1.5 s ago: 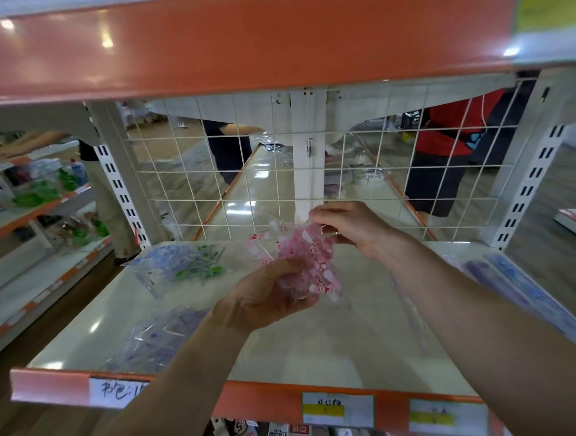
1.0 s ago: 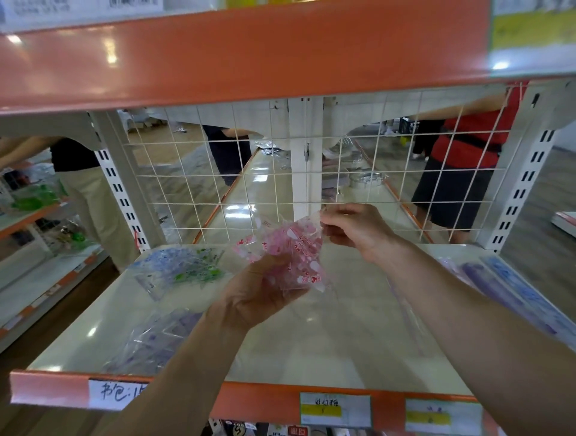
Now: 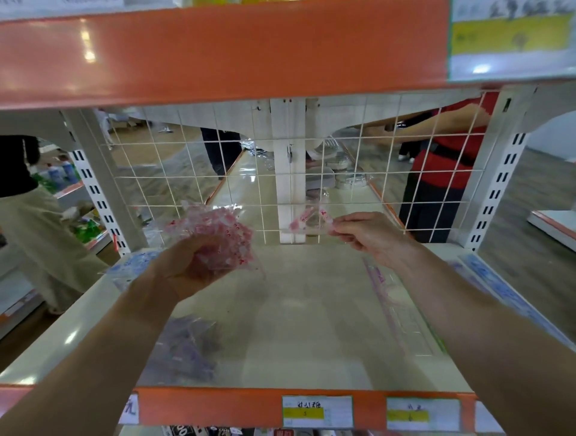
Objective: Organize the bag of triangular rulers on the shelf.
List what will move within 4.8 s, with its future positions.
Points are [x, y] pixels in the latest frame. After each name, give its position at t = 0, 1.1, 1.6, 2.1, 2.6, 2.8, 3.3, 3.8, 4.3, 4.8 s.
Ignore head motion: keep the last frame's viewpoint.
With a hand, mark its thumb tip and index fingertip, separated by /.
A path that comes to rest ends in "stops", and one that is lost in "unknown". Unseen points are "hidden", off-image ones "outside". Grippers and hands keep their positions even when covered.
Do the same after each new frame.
bunch of pink triangular rulers: [214, 237] [210, 244] [252, 250] [244, 246] [214, 244] [217, 242] [221, 240] [219, 245] [212, 229] [216, 235]
pink triangular ruler: [311, 221] [262, 265] stops
pink triangular ruler: hidden hidden [281, 221] [306, 229] [318, 263] [316, 262] [311, 262] [315, 262] [319, 262] [323, 262]
left hand: [224, 244]/[227, 231] [216, 254]/[224, 240] [258, 262]/[270, 247] [250, 257]/[258, 245] [224, 249]/[229, 237] [224, 247]/[230, 235] [229, 244]/[234, 235] [228, 251]/[232, 244] [227, 232]/[229, 223] [222, 243]/[226, 235]
right hand: [330, 228]/[331, 225] [269, 218]/[265, 228] [303, 209]/[302, 209] [316, 226]/[313, 225] [336, 257]/[338, 258] [334, 248]/[323, 248] [316, 260]/[306, 259] [287, 265]/[271, 264] [263, 241]/[259, 247] [288, 223]/[281, 230]

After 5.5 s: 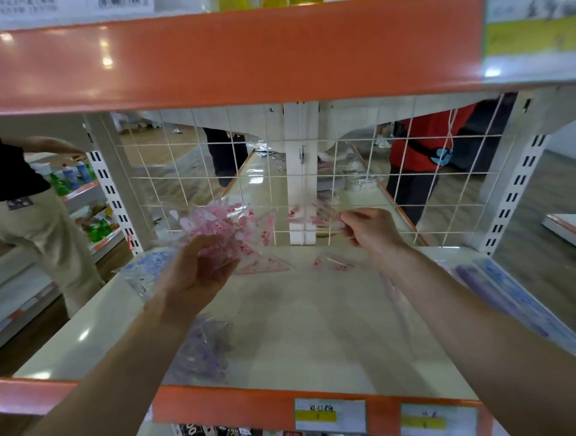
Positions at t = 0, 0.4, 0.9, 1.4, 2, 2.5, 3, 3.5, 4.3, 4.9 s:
bunch of pink triangular rulers: [225, 232] [281, 237] [285, 232] [267, 230] [259, 234] [251, 237] [254, 240] [248, 235] [238, 236] [239, 226]
pink triangular ruler: [315, 215] [318, 240] [318, 236] [335, 261] [326, 262] [322, 259] [324, 259] [332, 263] [332, 263] hidden
pink triangular ruler: hidden hidden hidden hidden hidden hidden hidden [279, 229] [286, 232] [262, 219]
left hand: [223, 246]/[228, 229] [280, 244]/[287, 236] [284, 239]/[291, 236] [263, 235]/[268, 225] [254, 237]/[261, 230] [249, 241]/[254, 232] [250, 243]/[255, 235] [255, 244]/[267, 232] [247, 239]/[253, 233] [244, 232]/[251, 228]
right hand: [344, 215]/[336, 224] [334, 233]/[325, 231] [322, 246]/[318, 218] [350, 265]/[347, 247] [338, 269]/[336, 260] [335, 269]/[336, 259] [336, 270]/[339, 260] [296, 234]/[296, 235] [301, 240]/[297, 234] [258, 240]/[259, 238]

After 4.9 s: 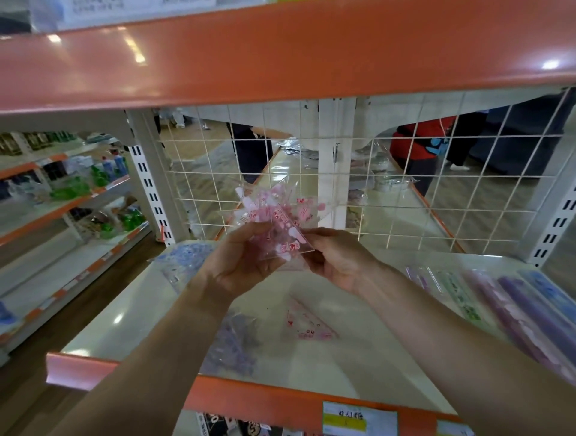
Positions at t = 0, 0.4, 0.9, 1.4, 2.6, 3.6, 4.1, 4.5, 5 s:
bunch of pink triangular rulers: [272, 223] [261, 232] [217, 238] [210, 244] [231, 251] [252, 242] [209, 250] [208, 249] [272, 251]
pink triangular ruler: [304, 218] [301, 228] [289, 243] [280, 259] [280, 262] [280, 262] [280, 262] hidden hidden
pink triangular ruler: [307, 324] [307, 324] [307, 324] [307, 324] [304, 265] [294, 230] [292, 248] [287, 261] hidden
left hand: [276, 229]/[283, 225] [264, 237]/[273, 234] [223, 243]/[235, 231] [217, 247]/[225, 240] [236, 255]/[246, 243] [266, 257]/[269, 250] [220, 250]/[226, 242] [219, 248]/[225, 242] [277, 256]/[290, 251]
right hand: [289, 238]/[290, 236] [306, 234]/[302, 219] [307, 249]/[313, 237] [298, 265]/[308, 253] [310, 253]/[310, 256] [299, 238]/[306, 232] [303, 253]/[311, 246] [301, 264]/[308, 258] [293, 208]/[290, 221]

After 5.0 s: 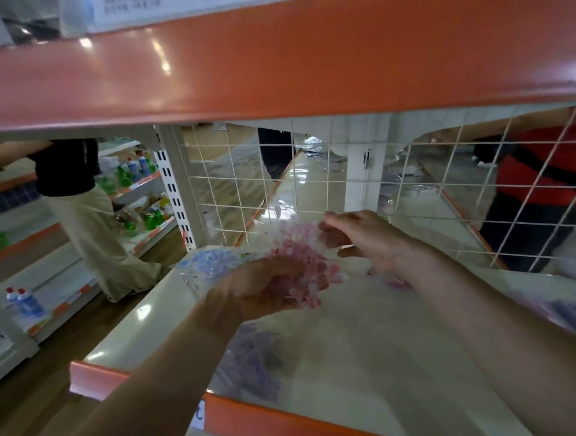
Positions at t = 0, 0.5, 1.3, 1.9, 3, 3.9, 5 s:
bunch of pink triangular rulers: [299, 264] [350, 290] [320, 253] [333, 251] [309, 256] [311, 268] [294, 259]
pink triangular ruler: [308, 234] [361, 239] [375, 240] [374, 247] [385, 276] [389, 279] [389, 279]
pink triangular ruler: hidden hidden hidden hidden hidden [344, 220] [324, 238]
left hand: [304, 271]/[318, 264] [350, 297]/[360, 295] [327, 252]/[340, 250] [353, 256]/[353, 249] [320, 249]/[325, 243] [327, 274]/[340, 260] [310, 259]/[322, 252]
right hand: [322, 219]/[317, 232] [354, 218]/[350, 214] [395, 233]/[391, 213] [386, 257]/[380, 237] [406, 292]/[415, 284] [368, 202]/[363, 204] [348, 244]/[333, 236]

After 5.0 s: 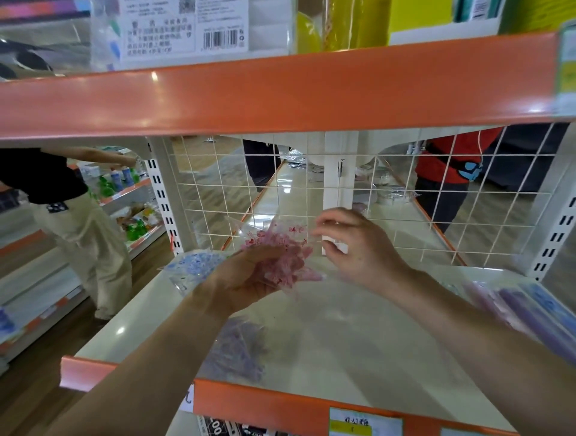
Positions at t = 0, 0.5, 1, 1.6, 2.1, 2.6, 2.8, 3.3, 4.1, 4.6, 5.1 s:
bunch of pink triangular rulers: [275, 255] [271, 255] [224, 263] [229, 262] [230, 262] [264, 259] [296, 260] [319, 252] [320, 250] [320, 252] [289, 255]
pink triangular ruler: [301, 234] [304, 245] [292, 257] [293, 271] [289, 271] [307, 275] stops
pink triangular ruler: hidden hidden hidden hidden hidden hidden hidden [366, 227] [366, 232] [370, 240] [370, 268]
left hand: [289, 254]/[300, 249] [283, 257]/[290, 253] [234, 258]/[239, 252] [239, 258]/[245, 253] [240, 259]/[245, 254] [279, 259]/[286, 253] [313, 264]/[324, 256] [330, 252]/[340, 247] [341, 250]/[347, 249] [337, 252]/[343, 247] [304, 252]/[307, 249]
right hand: [322, 240]/[310, 234] [310, 253]/[304, 238] [305, 260]/[312, 262] [306, 273]/[317, 271] [300, 272]/[300, 266] [307, 233]/[302, 245] [325, 231]/[320, 237] [379, 236]/[374, 236] [337, 258]/[337, 258] [375, 246]/[367, 233] [381, 274]/[383, 266]

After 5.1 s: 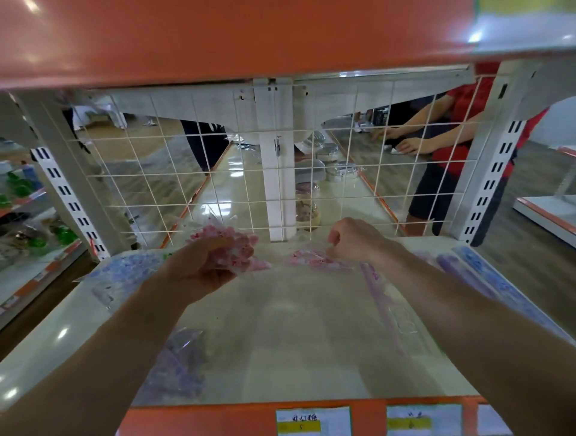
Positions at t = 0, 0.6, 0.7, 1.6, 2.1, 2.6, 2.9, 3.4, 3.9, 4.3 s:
bunch of pink triangular rulers: [225, 248] [237, 245] [237, 245] [267, 270] [257, 277] [232, 264] [228, 254] [231, 248] [240, 253] [249, 247]
pink triangular ruler: [313, 253] [310, 255] [309, 255] [303, 262] stops
pink triangular ruler: hidden hidden hidden [260, 236] [284, 231] [284, 210] [282, 234] [272, 243] [281, 237] [284, 232]
left hand: [242, 243]/[245, 239] [252, 241]/[256, 235] [252, 241]/[258, 235] [279, 277]/[296, 266] [267, 281]/[286, 273] [249, 253]/[261, 252] [237, 233]/[244, 239] [244, 228]/[252, 230] [258, 238]/[264, 239] [268, 236]/[272, 235]
right hand: [328, 254]/[330, 246] [332, 265]/[341, 260] [332, 265]/[342, 257] [268, 226]/[266, 224] [294, 204]/[292, 211] [316, 200]/[319, 194] [308, 244]/[303, 236] [280, 269]/[275, 242] [306, 243]/[303, 256] [301, 240]/[302, 226]

